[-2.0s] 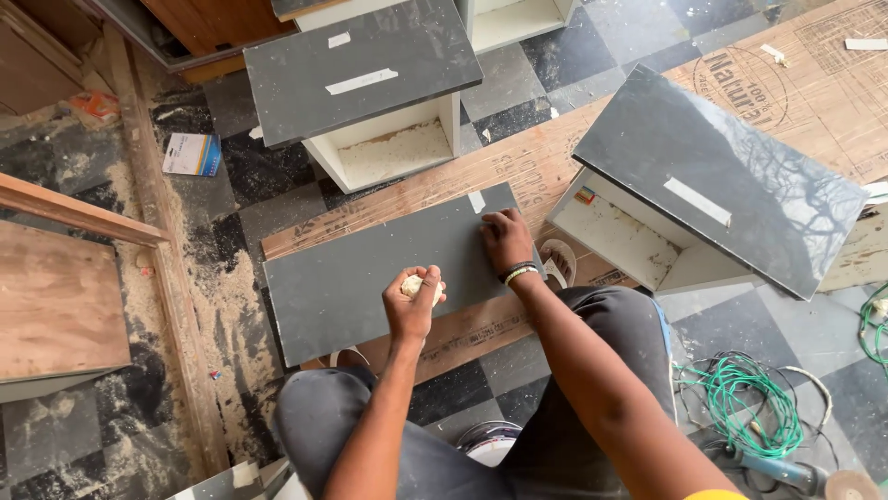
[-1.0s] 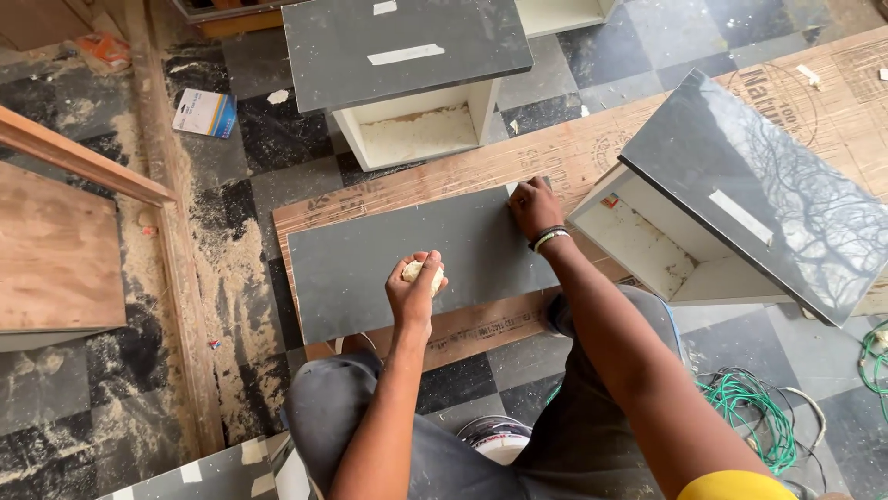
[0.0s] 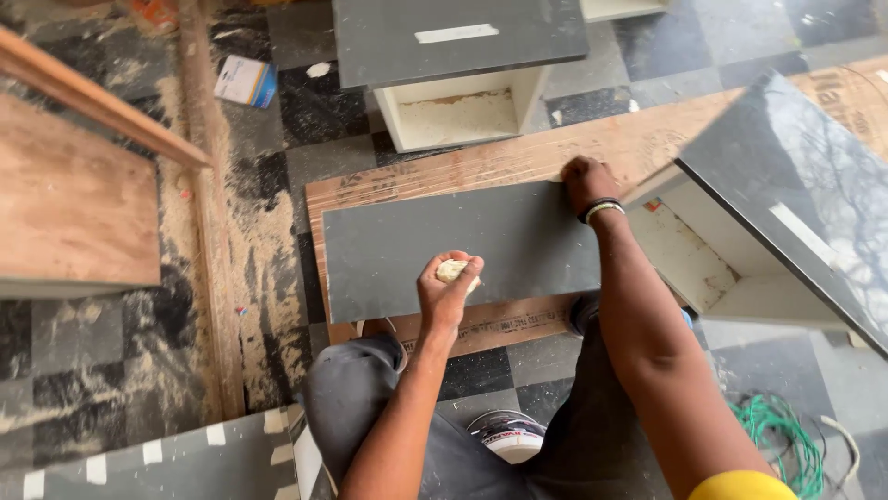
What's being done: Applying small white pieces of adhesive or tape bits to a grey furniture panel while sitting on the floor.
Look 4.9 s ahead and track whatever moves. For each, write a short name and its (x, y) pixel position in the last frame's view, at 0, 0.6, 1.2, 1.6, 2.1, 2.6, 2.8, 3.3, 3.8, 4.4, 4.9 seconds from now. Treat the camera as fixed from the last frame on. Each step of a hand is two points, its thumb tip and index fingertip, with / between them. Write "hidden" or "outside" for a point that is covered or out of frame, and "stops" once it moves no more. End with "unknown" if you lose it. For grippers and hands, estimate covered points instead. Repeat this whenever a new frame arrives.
plain grey-fronted drawer: (458, 250) (458, 250) (458, 250) (458, 250) (458, 250) (472, 237) (460, 222) (459, 244) (405, 250) (362, 226) (357, 186)
crumpled ball of masking tape: (454, 272) (450, 265) (437, 264) (469, 282) (451, 284) (405, 285) (376, 280) (324, 274) (293, 233) (273, 292) (284, 221)
left hand: (477, 259)/(466, 255) (473, 254)/(464, 253) (394, 246)/(429, 234) (459, 268)/(454, 238) (456, 262)/(465, 258) (400, 260)/(395, 255) (365, 260)/(359, 258) (326, 260)/(305, 256) (289, 212)/(273, 202) (256, 273)/(238, 298) (265, 208)/(220, 224)
right hand: (566, 171)/(566, 171) (567, 127)/(561, 124) (441, 315)/(420, 278) (480, 286)/(470, 266) (479, 273)/(474, 261) (586, 214)/(591, 207) (588, 221)/(601, 206) (584, 198)/(593, 213) (534, 239)/(531, 249) (468, 170)/(480, 187) (476, 185)/(477, 197)

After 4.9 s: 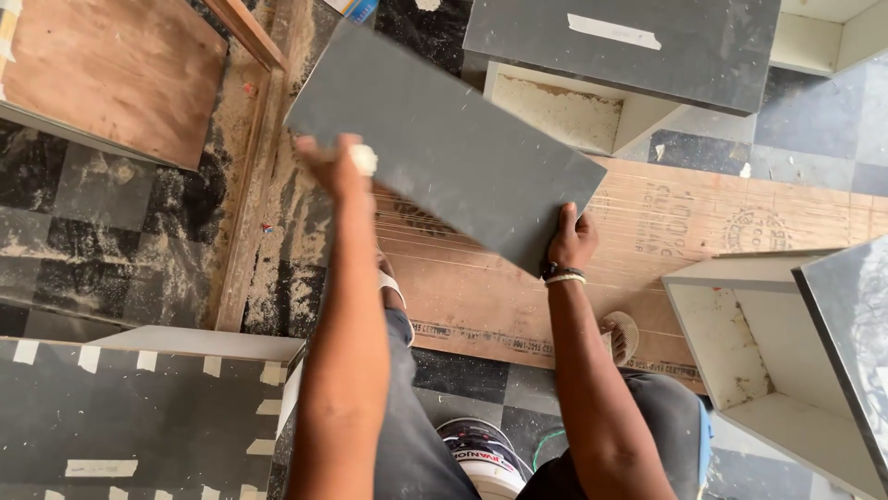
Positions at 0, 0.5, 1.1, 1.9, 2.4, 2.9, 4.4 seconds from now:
plain grey-fronted drawer: (447, 146) (462, 118) (401, 176) stops
grey drawer with taped edges: (139, 421) (139, 421) (139, 421) (139, 421) (152, 381) (219, 342) (260, 308)
crumpled ball of masking tape: (362, 160) (446, 187) (408, 212) (276, 446) hidden hidden (156, 441)
left hand: (350, 140)/(297, 134) (449, 164)/(423, 153) (404, 180)/(399, 155) (256, 428)/(259, 423) (287, 418)/(291, 413) (352, 359)/(363, 370) (151, 406)/(157, 403)
right hand: (571, 203)/(564, 213) (597, 138)/(603, 167) (621, 175)/(621, 173) (309, 369)/(298, 354) (304, 340)/(320, 339) (358, 275)/(360, 270) (389, 225)/(389, 224)

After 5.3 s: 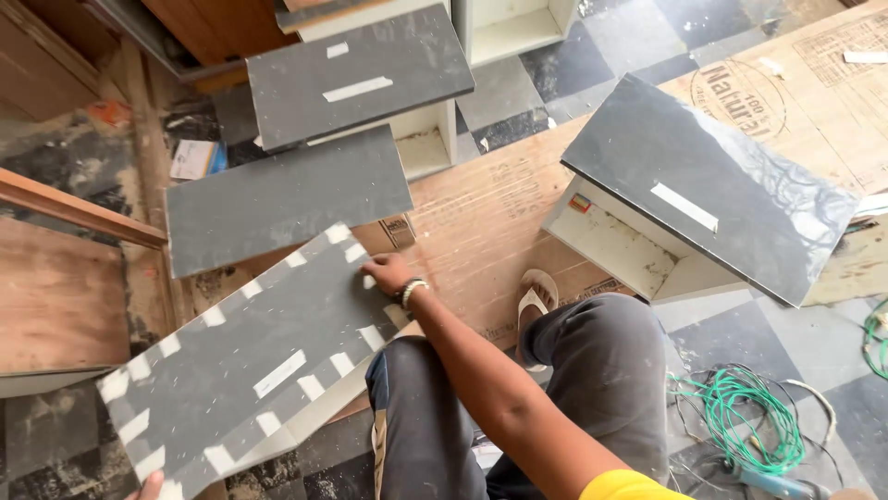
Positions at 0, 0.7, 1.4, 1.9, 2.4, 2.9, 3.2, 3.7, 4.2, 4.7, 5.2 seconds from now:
grey drawer with taped edges: (253, 361) (351, 300) (368, 289) (354, 269) (389, 270) (356, 279) (356, 279) (356, 279) (356, 279) (356, 279) (350, 284)
crumpled ball of masking tape: hidden (254, 406) (231, 437) (242, 417) (254, 395) (266, 370) (276, 357) (236, 341) (309, 331) (350, 343) (353, 341)
left hand: (136, 474)/(145, 458) (253, 385)/(242, 388) (252, 400)/(244, 410) (274, 350)/(263, 365) (317, 360)/(303, 375) (246, 347)/(237, 345) (250, 336)/(253, 331) (184, 337)/(220, 319) (274, 307)/(319, 300) (343, 306)/(364, 307) (345, 307)/(363, 305)
right hand: (362, 263)/(363, 267) (461, 236)/(462, 248) (475, 241)/(483, 253) (471, 241)/(475, 253) (511, 232)/(520, 232) (391, 492)/(363, 471) (387, 386)/(370, 378) (387, 330)/(381, 323) (373, 321)/(371, 312) (483, 274)/(487, 256) (487, 279)/(494, 264)

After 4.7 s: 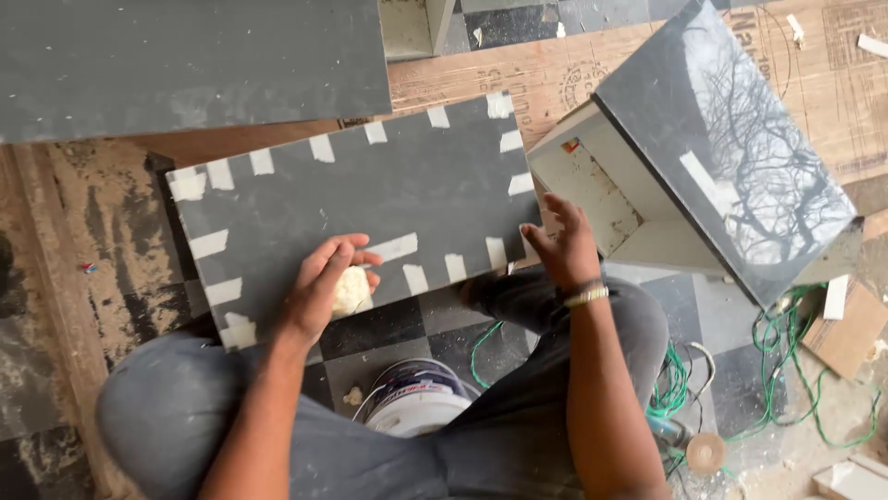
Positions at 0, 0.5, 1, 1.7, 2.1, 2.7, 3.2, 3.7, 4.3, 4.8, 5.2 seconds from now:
grey drawer with taped edges: (358, 215) (353, 212) (347, 223) (354, 220) (355, 224) (347, 231) (350, 240) stops
crumpled ball of masking tape: (348, 289) (352, 288) (359, 289) (364, 304) (361, 302) (360, 304) (381, 320) (391, 326) (373, 303) stops
left hand: (345, 243)/(366, 238) (349, 247)/(367, 238) (389, 282)/(374, 256) (397, 305)/(380, 280) (395, 300)/(378, 278) (392, 303)/(375, 276) (408, 309)/(403, 281) (413, 303)/(414, 304) (392, 276)/(389, 286) stops
right hand: (523, 224)/(531, 200) (520, 225)/(528, 203) (524, 228)/(542, 197) (540, 213)/(545, 207) (545, 212)/(548, 208) (541, 223)/(548, 222) (504, 299)/(509, 297) (488, 271)/(483, 268) (511, 236)/(510, 233) (505, 227)/(510, 226) (505, 229)/(509, 227)

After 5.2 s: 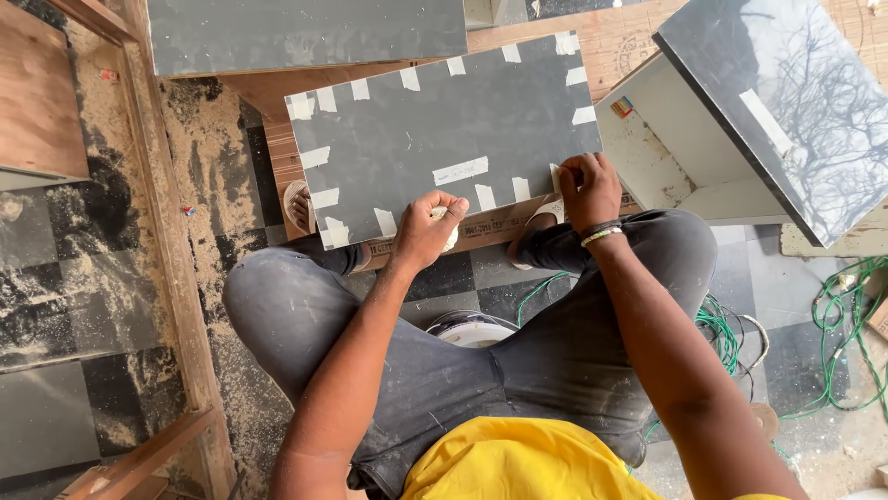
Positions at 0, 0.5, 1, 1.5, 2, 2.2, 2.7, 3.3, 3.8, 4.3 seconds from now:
crumpled ball of masking tape: (445, 228) (451, 230) (466, 250) (467, 237) (451, 229) (450, 229) (448, 231) (456, 233) (458, 232) (448, 217)
small white tape strip: (555, 176) (548, 208) (493, 227) hidden hidden hidden hidden hidden hidden hidden
small white tape strip: (520, 189) (520, 189) (520, 189) (520, 189) hidden hidden hidden (493, 253) (469, 201) hidden
left hand: (466, 201)/(458, 211) (471, 204)/(467, 205) (490, 241)/(490, 224) (496, 237)/(492, 227) (484, 220)/(466, 228) (483, 218)/(466, 228) (478, 214)/(463, 223) (482, 227)/(474, 224) (479, 216)/(475, 222) (447, 187)/(459, 204)
right hand: (563, 170)/(567, 169) (554, 220)/(555, 222) (515, 230)/(506, 240) (504, 251)/(493, 251) (526, 184)/(525, 179) (526, 189)/(525, 185) (531, 185)/(532, 182) (503, 258)/(503, 255) (510, 192)/(501, 186) (498, 202)/(496, 193)

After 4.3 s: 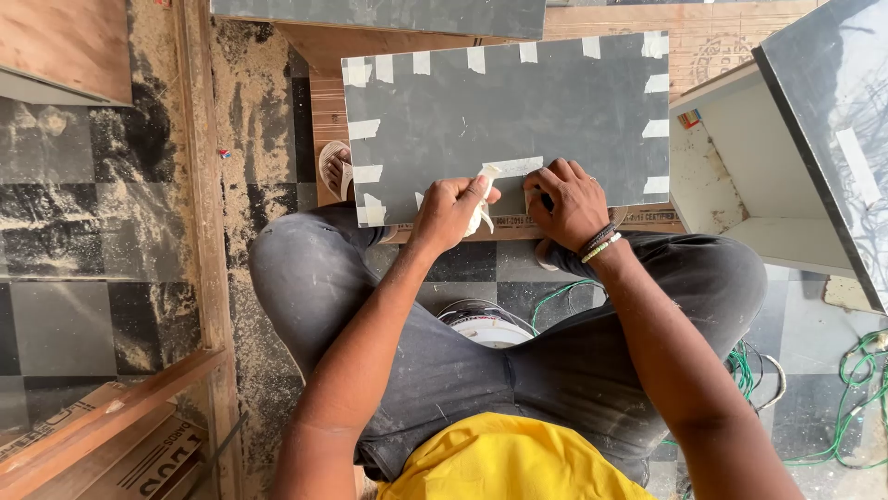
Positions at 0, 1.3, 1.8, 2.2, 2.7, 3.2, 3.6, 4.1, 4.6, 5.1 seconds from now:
crumpled ball of masking tape: (479, 208) (475, 204) (478, 211) (485, 211) (529, 202) (490, 212) (468, 182) (479, 193) (427, 176) (447, 177)
left hand: (484, 178)/(492, 196) (476, 173)/(491, 193) (483, 186)/(492, 203) (494, 210)/(491, 210) (514, 221)/(521, 197) (519, 206)/(519, 199) (492, 184)/(491, 154) (468, 153)/(484, 156) (407, 139)/(422, 136) (437, 142)/(451, 139)
right hand: (533, 200)/(532, 191) (544, 223)/(544, 219) (512, 248)/(529, 229) (511, 238)/(505, 214) (536, 204)/(536, 208) (519, 233)/(513, 221) (541, 212)/(529, 175) (494, 224)/(494, 174) (487, 212)/(484, 179) (485, 208)/(489, 185)

